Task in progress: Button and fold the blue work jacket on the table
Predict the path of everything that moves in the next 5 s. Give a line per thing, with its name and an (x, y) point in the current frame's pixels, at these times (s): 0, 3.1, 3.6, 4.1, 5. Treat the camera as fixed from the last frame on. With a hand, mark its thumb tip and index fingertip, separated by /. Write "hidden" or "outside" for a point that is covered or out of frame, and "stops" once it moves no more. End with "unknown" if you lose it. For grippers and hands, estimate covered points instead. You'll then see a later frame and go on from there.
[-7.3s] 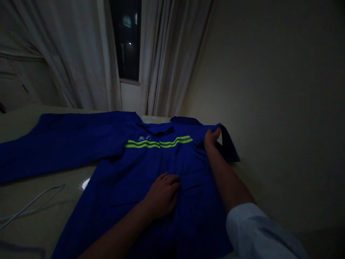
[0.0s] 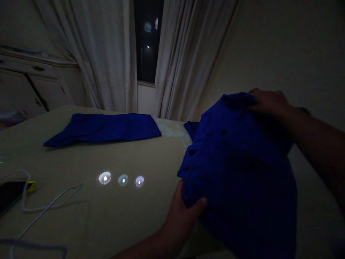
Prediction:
blue work jacket with continuous neon stripes: (243, 165) (212, 136) stops
blue work jacket with neon pocket stripes: (105, 128) (174, 198) (160, 187) (172, 188) (167, 180)
right hand: (216, 144)/(218, 139) (191, 144)/(189, 145) (171, 147)/(171, 147) (260, 155)/(265, 151) (167, 143)/(168, 141)

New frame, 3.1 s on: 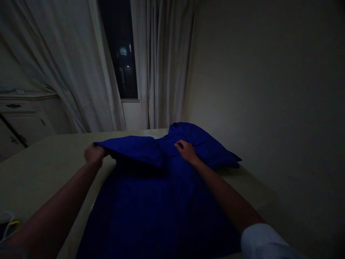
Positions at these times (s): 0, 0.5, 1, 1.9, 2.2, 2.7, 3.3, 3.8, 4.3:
blue work jacket with neon pocket stripes: (159, 194) (151, 193) (156, 186) (155, 183) (157, 184) stops
right hand: (174, 146)/(173, 147) (159, 154)/(159, 153) (233, 142)/(236, 138) (155, 151)/(156, 149) (153, 149)/(155, 150) (154, 149)/(155, 149) (155, 148)/(155, 148) (154, 149)/(153, 149) (153, 150)/(153, 151)

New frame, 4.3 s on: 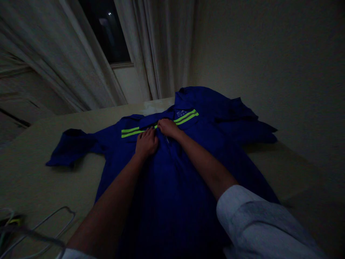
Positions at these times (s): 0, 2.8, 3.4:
blue work jacket with neon pocket stripes: (167, 173) (164, 153) (170, 173)
left hand: (156, 136)/(156, 129) (136, 103)/(130, 98) (174, 213)/(179, 208)
right hand: (158, 126)/(158, 127) (165, 100)/(171, 91) (184, 238)/(178, 221)

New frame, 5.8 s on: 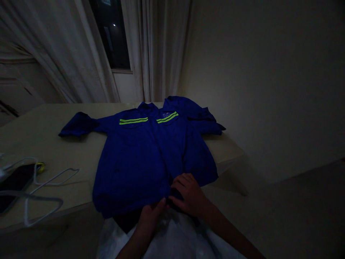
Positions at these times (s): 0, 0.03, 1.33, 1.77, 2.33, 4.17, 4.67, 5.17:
right hand: (169, 197)/(171, 188) (168, 197)/(171, 188) (167, 153)/(167, 154) (152, 116)/(152, 117) (159, 126)/(159, 122) (158, 127)/(158, 122) (176, 113)/(176, 114) (163, 123)/(169, 113)

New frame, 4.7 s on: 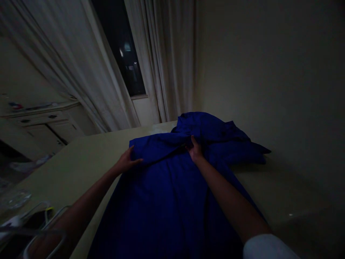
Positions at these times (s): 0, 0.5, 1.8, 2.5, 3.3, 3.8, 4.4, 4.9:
blue work jacket with neon pocket stripes: (170, 187) (169, 185) (171, 189) (164, 195) (169, 209) (168, 215) (153, 165) (163, 166)
left hand: (142, 159)/(136, 145) (125, 166)/(122, 156) (128, 167)/(130, 163) (130, 170)/(130, 165) (120, 214)/(118, 192) outside (97, 167)/(106, 159) (120, 181)/(116, 176)
right hand: (190, 136)/(191, 136) (176, 149)/(183, 135) (214, 99)/(209, 101) (195, 150)/(196, 143) (262, 237)/(276, 224) (264, 253)/(257, 247) (218, 127)/(209, 130) (211, 165)/(214, 155)

